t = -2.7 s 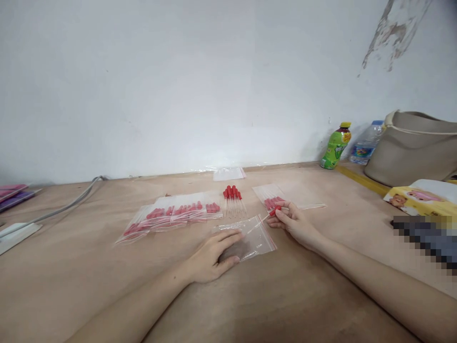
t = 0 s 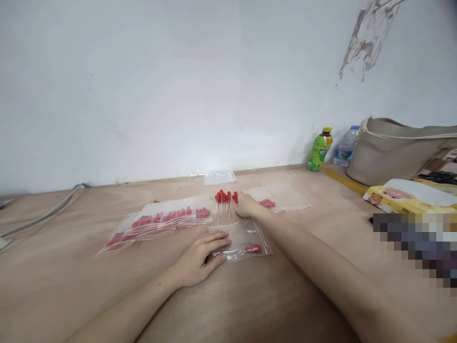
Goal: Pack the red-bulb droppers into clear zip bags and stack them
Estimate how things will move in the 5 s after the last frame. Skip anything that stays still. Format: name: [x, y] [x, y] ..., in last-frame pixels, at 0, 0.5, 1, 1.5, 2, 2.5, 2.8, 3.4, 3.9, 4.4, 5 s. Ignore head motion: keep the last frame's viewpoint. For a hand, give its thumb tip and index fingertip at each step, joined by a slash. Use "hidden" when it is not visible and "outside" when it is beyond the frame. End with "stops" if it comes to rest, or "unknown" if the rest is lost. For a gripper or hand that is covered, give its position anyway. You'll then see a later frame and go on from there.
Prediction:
red-bulb dropper: [235, 203] [274, 202] [262, 226] [254, 236] [248, 239] [243, 245] stops
red-bulb dropper: hidden [244, 203] [244, 203] [244, 203] [244, 203] [244, 203] [244, 203] [275, 207] [257, 232] [252, 238] [243, 238]
right hand: [234, 207]/[234, 204] [265, 207]/[278, 187] [270, 219]/[275, 219] [263, 239]/[261, 236] [259, 239]/[255, 238] [262, 224]/[259, 226] [246, 201]/[247, 194] [275, 198]/[279, 193] [268, 231]/[270, 227] [262, 236]/[261, 235] [254, 232]/[256, 237]

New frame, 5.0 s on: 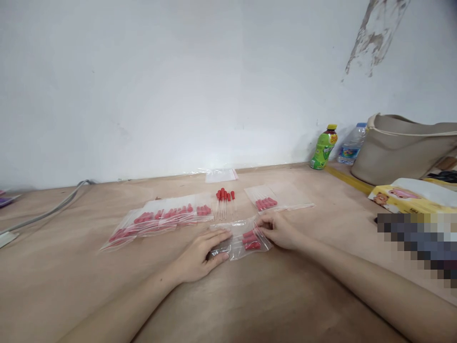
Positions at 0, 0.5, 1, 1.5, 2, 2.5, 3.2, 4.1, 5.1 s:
red-bulb dropper: [233, 200] [233, 200] [248, 189] [272, 212] [275, 211] [255, 231] [247, 230] [242, 231] [241, 234]
right hand: [255, 230]/[256, 235] [244, 202]/[244, 198] [247, 194]/[247, 182] [270, 210]/[281, 202] [275, 209]/[284, 204] [263, 232]/[259, 229] [256, 224]/[259, 223] [253, 221]/[260, 224] unknown

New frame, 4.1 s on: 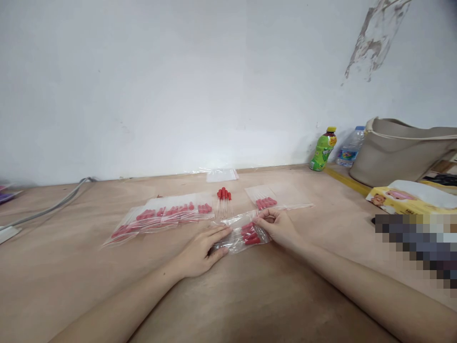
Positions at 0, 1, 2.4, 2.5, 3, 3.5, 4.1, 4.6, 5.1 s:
red-bulb dropper: hidden hidden [275, 211] [274, 211] [258, 223] [252, 226] [250, 226] [248, 224] [245, 226]

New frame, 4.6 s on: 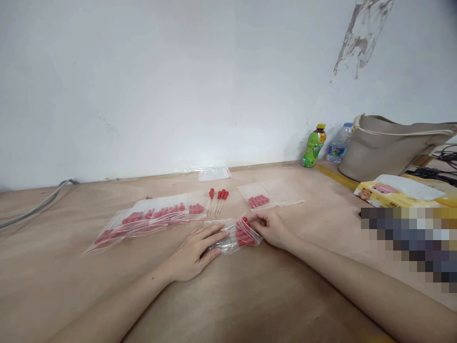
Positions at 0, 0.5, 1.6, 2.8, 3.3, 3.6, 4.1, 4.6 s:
clear zip bag: [233, 235] [232, 235] [237, 241] [245, 199] [245, 199] [245, 199] [245, 199] [256, 196]
clear zip bag: [283, 192] [283, 192] [283, 192] [279, 190] [280, 190] [277, 184] [225, 248] [227, 246]
left hand: [219, 250]/[231, 233] [219, 250]/[230, 232] [219, 253]/[230, 231] [217, 250]/[227, 233] [217, 251]/[227, 236] [217, 247]/[224, 228] [212, 243]/[216, 226] unknown
right hand: [251, 222]/[245, 224] [245, 222]/[248, 223] [248, 226]/[252, 232] [278, 197]/[281, 201] [280, 197]/[282, 200] [281, 188]/[281, 191] [235, 228]/[232, 226] [252, 205]/[250, 200]

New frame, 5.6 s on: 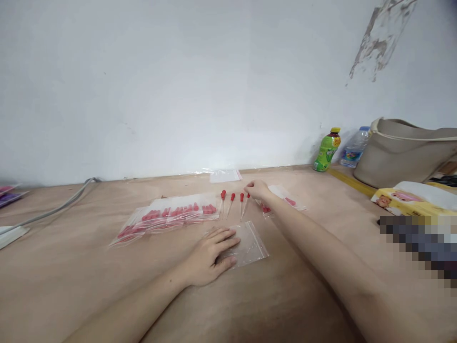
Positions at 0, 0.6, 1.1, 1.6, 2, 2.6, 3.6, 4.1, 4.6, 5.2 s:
red-bulb dropper: [247, 200] [282, 218] [279, 221] [274, 225] [259, 239] [255, 242] [249, 246] [247, 249] stops
red-bulb dropper: [241, 202] [241, 202] [241, 202] [241, 202] [241, 202] [241, 202] [241, 202] [241, 202] [247, 194] [283, 216]
right hand: [246, 189]/[246, 192] [288, 205]/[288, 214] [285, 209]/[284, 217] [282, 212]/[282, 220] [271, 239]/[267, 231] [265, 241]/[264, 235] [263, 233]/[269, 235] [258, 212]/[258, 214] [244, 193]/[244, 185] [285, 209]/[289, 205]

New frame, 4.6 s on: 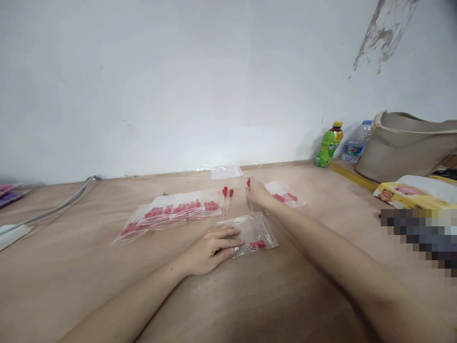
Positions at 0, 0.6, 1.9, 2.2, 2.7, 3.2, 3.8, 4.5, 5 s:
red-bulb dropper: [249, 190] [286, 211] [261, 232] [253, 234] [247, 239] stops
red-bulb dropper: [231, 198] [231, 198] [231, 198] [231, 198] [231, 198] [224, 194] [254, 194] [287, 205] [266, 228]
pair of red-bulb droppers: [225, 195] [225, 195] [225, 195] [225, 195] [225, 195] [223, 192] [250, 190] [253, 194] [253, 194]
left hand: [235, 252]/[247, 243] [236, 251]/[244, 232] [235, 251]/[242, 229] [236, 251]/[243, 230] [237, 251]/[245, 234] stops
right hand: [246, 189]/[246, 182] [287, 204]/[292, 200] [272, 233]/[268, 228] [266, 231]/[266, 232] [264, 206]/[261, 206] [223, 199]/[226, 188] [252, 196]/[251, 193] [284, 202]/[290, 199] [270, 231]/[266, 227]

